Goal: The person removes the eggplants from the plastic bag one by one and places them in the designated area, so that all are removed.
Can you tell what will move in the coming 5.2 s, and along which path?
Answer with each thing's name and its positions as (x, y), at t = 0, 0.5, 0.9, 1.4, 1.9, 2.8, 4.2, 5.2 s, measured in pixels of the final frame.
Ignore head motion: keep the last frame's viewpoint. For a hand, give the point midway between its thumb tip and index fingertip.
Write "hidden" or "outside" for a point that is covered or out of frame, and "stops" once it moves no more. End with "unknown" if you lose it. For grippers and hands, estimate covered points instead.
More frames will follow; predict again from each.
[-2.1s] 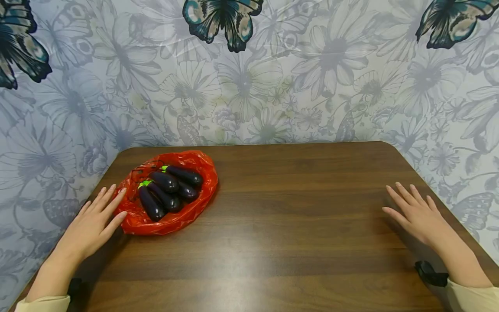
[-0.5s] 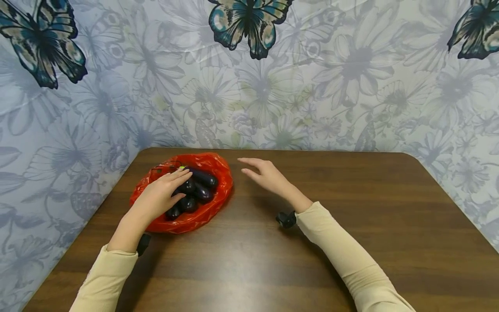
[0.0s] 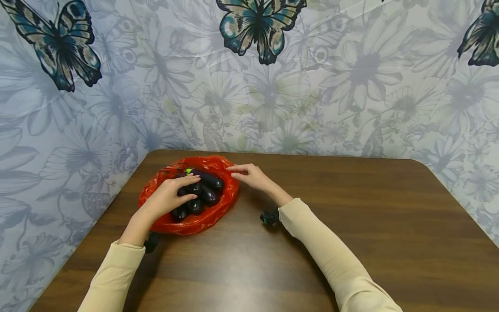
dark purple eggplant: (190, 187) (190, 187) (190, 187) (190, 182) (191, 182) (205, 179) (245, 250) (248, 251)
left hand: (196, 188) (186, 182) (185, 181) (187, 183) (189, 183) (203, 181) (244, 250) (244, 249)

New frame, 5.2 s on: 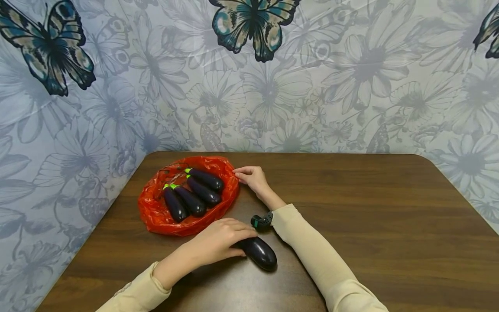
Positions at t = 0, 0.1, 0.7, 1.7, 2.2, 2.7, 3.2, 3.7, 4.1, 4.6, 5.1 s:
dark purple eggplant: (174, 204) (174, 204) (174, 204) (174, 204) (179, 203) (179, 203) (179, 204) (179, 202) (179, 202) (196, 220) (215, 237)
left hand: (251, 247) (252, 247) (208, 207) (176, 206) (182, 208) (183, 209) (185, 211) (183, 205) (184, 205) (199, 225) (218, 245)

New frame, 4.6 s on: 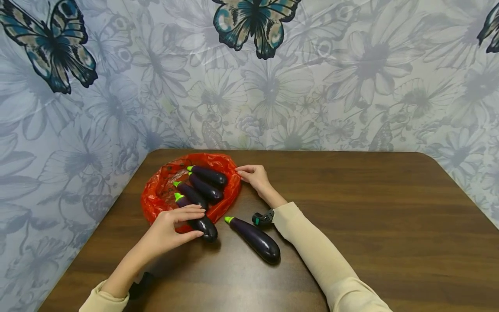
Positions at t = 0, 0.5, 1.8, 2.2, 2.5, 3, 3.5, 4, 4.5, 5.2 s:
dark purple eggplant: (198, 219) (217, 237) (241, 256) (244, 255) (247, 254) (243, 256) (240, 259) stops
left hand: (201, 224) (220, 244) (245, 263) stops

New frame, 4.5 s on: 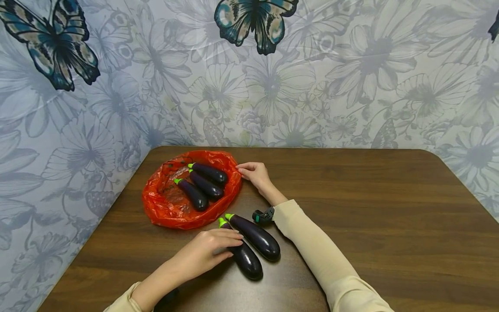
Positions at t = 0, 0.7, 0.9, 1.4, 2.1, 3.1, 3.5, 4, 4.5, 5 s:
dark purple eggplant: (193, 195) (193, 195) (193, 195) (193, 195) (195, 195) (195, 195) (195, 195) (194, 194) (190, 198) (199, 220)
left hand: (237, 252) (232, 253) (231, 251) (212, 211) (198, 194) (204, 200) (204, 200) (201, 196) (198, 203) (211, 233)

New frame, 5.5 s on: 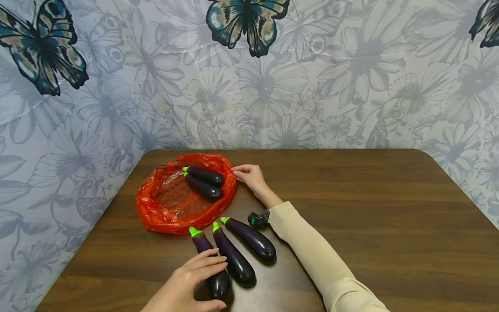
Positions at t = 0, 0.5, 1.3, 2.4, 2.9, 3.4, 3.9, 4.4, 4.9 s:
dark purple eggplant: (212, 263) (215, 272) (216, 272) (213, 269) (210, 273) (205, 274) (200, 275) stops
left hand: (225, 286) (227, 293) (228, 294) (224, 287) (221, 289) (215, 286) (211, 284) (195, 242) (195, 181)

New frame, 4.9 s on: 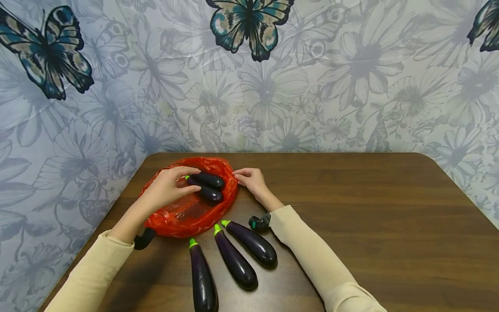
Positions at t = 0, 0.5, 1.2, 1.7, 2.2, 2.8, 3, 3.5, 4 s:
dark purple eggplant: (207, 179) (210, 180) (209, 178) (207, 177) (207, 178) (201, 194) (191, 212) (171, 261) (174, 284)
left hand: (198, 182) (219, 180) (224, 184) (222, 183) (221, 183) (211, 211) (204, 232) (184, 288) outside

